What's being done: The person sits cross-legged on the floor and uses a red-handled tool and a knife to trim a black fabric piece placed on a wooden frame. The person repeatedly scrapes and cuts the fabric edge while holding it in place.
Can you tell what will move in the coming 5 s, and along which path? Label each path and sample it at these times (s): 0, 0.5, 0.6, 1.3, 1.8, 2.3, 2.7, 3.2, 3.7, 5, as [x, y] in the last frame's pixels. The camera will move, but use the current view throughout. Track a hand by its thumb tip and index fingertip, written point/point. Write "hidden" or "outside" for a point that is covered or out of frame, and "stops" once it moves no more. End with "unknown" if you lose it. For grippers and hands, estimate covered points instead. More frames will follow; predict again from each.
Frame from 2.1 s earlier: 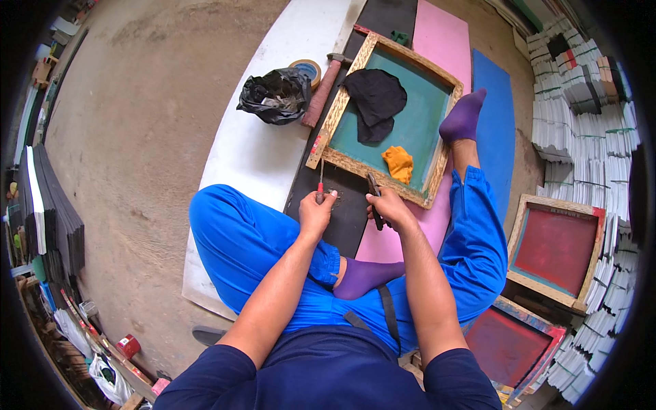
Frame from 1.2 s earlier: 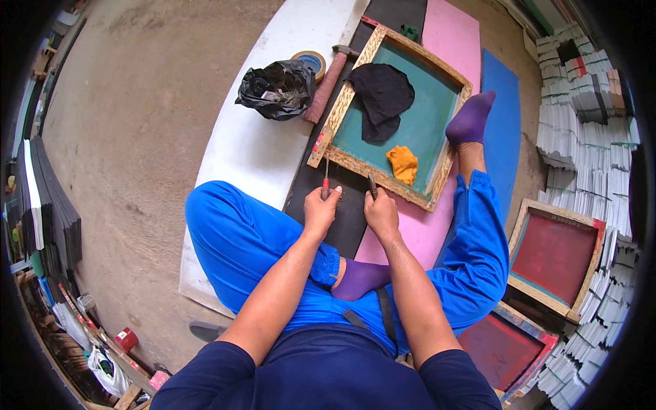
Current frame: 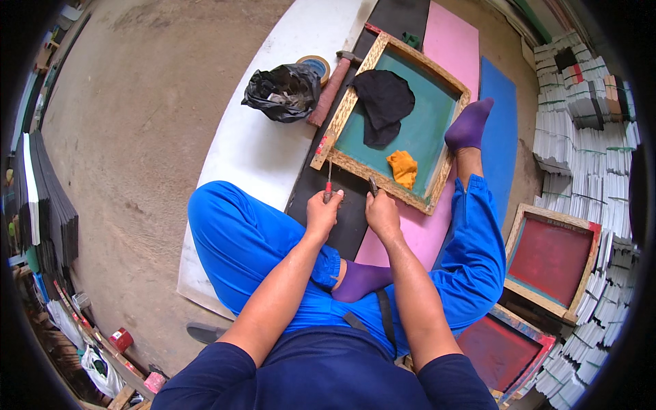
black metal pliers: [374, 190] [352, 207] [348, 210] [372, 213] [381, 205] [376, 199] [369, 195] [377, 193] [375, 193] [355, 214]
right hand: [370, 193]/[377, 199] [349, 218]/[357, 214] [347, 223]/[350, 213] [366, 209]/[363, 212] [379, 195]/[369, 202] [369, 202]/[374, 210] [364, 199]/[371, 208] [369, 196]/[380, 209] [370, 199]/[381, 202] [355, 225]/[352, 223]

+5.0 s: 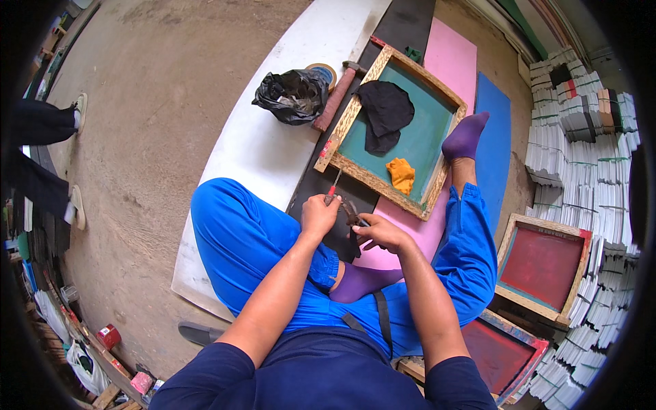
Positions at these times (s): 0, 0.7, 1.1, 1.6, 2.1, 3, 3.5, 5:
black metal pliers: [354, 217] [385, 204] [389, 206] [387, 205] [380, 208] [382, 197] [376, 198] [374, 208]
right hand: [353, 228]/[351, 226] [378, 205]/[386, 212] [380, 205]/[387, 209] [380, 199]/[387, 206] [374, 204]/[374, 207] [384, 202]/[389, 205] [373, 203]/[382, 206] [367, 206]/[368, 210]

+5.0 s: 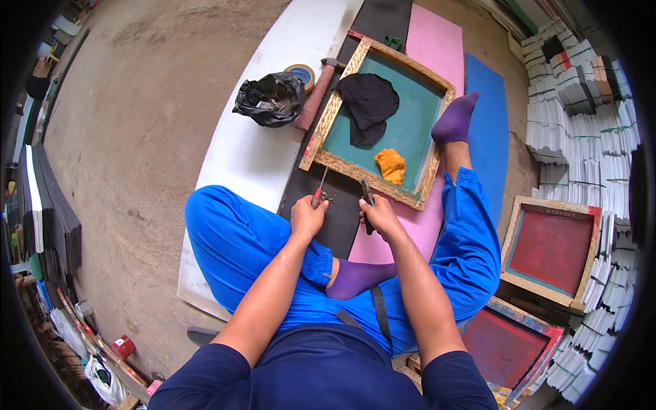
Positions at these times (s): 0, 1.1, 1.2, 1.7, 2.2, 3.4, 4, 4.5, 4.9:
black metal pliers: [368, 202] [367, 188] [367, 190] [339, 211] [338, 220] [372, 196] [362, 196] [335, 214] [336, 218]
left hand: [328, 201]/[318, 207] [335, 196]/[327, 205] [334, 196]/[326, 205] [330, 191]/[330, 201] [327, 191]/[324, 202] [328, 195]/[323, 199] [328, 191]/[326, 196] [321, 192]/[321, 198] [323, 194]/[320, 201]
right hand: [361, 201]/[362, 204] [363, 193]/[369, 196] [362, 193]/[368, 195] [335, 221]/[341, 220] [332, 225]/[328, 224] [364, 195]/[369, 204] [355, 202]/[361, 206] [328, 228]/[328, 225] [331, 225]/[334, 229]

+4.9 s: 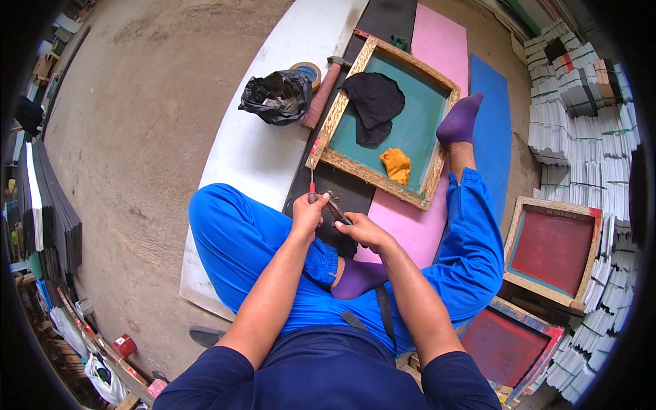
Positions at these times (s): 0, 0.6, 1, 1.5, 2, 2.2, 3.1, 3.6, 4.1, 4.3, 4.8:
black metal pliers: [340, 217] [369, 206] [383, 197] [381, 198] [373, 196] [372, 195] [340, 207] [342, 213] [376, 198] [376, 194] [372, 192]
right hand: [336, 225]/[338, 228] [365, 207]/[363, 210] [379, 197]/[381, 203] [373, 201]/[376, 205] [366, 197]/[368, 204] [365, 197]/[367, 202] [334, 217]/[338, 219] [338, 216]/[334, 213] [371, 189]/[369, 197] [372, 186]/[368, 196] [365, 193]/[369, 204]

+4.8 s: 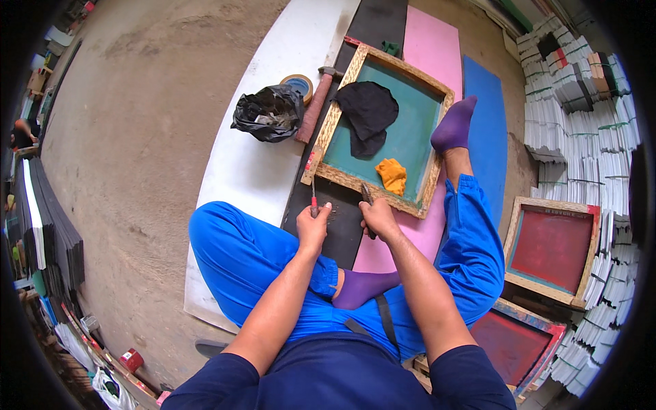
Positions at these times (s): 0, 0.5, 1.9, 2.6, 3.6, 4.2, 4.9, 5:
black metal pliers: [368, 202] [363, 195] [359, 195] [357, 207] [362, 202] [362, 196] [346, 213] [336, 219]
right hand: [361, 203]/[366, 215] [358, 199]/[362, 205] [355, 201]/[363, 206] [353, 215]/[362, 216] [357, 203]/[358, 206] [356, 202]/[365, 213] [341, 219]/[348, 223] [334, 227]/[342, 231]

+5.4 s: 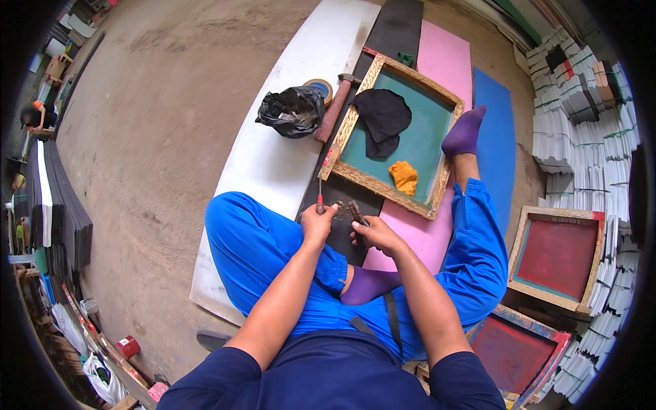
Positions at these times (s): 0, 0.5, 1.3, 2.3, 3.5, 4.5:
red-handled screwdriver: [320, 200] [328, 200] [332, 198] [327, 199] [331, 197] [335, 198]
black metal pliers: [359, 219] [382, 203] [376, 200] [351, 224] [377, 207] [373, 200]
left hand: [336, 204]/[331, 211] [343, 204]/[338, 214] [346, 200]/[343, 210] [341, 204]/[339, 211] [344, 201]/[339, 214] [347, 200]/[346, 211]
right hand: [353, 224]/[354, 227] [374, 201]/[378, 207] [370, 203]/[375, 213] [346, 233]/[349, 237] [370, 207]/[373, 213] [367, 205]/[367, 214]

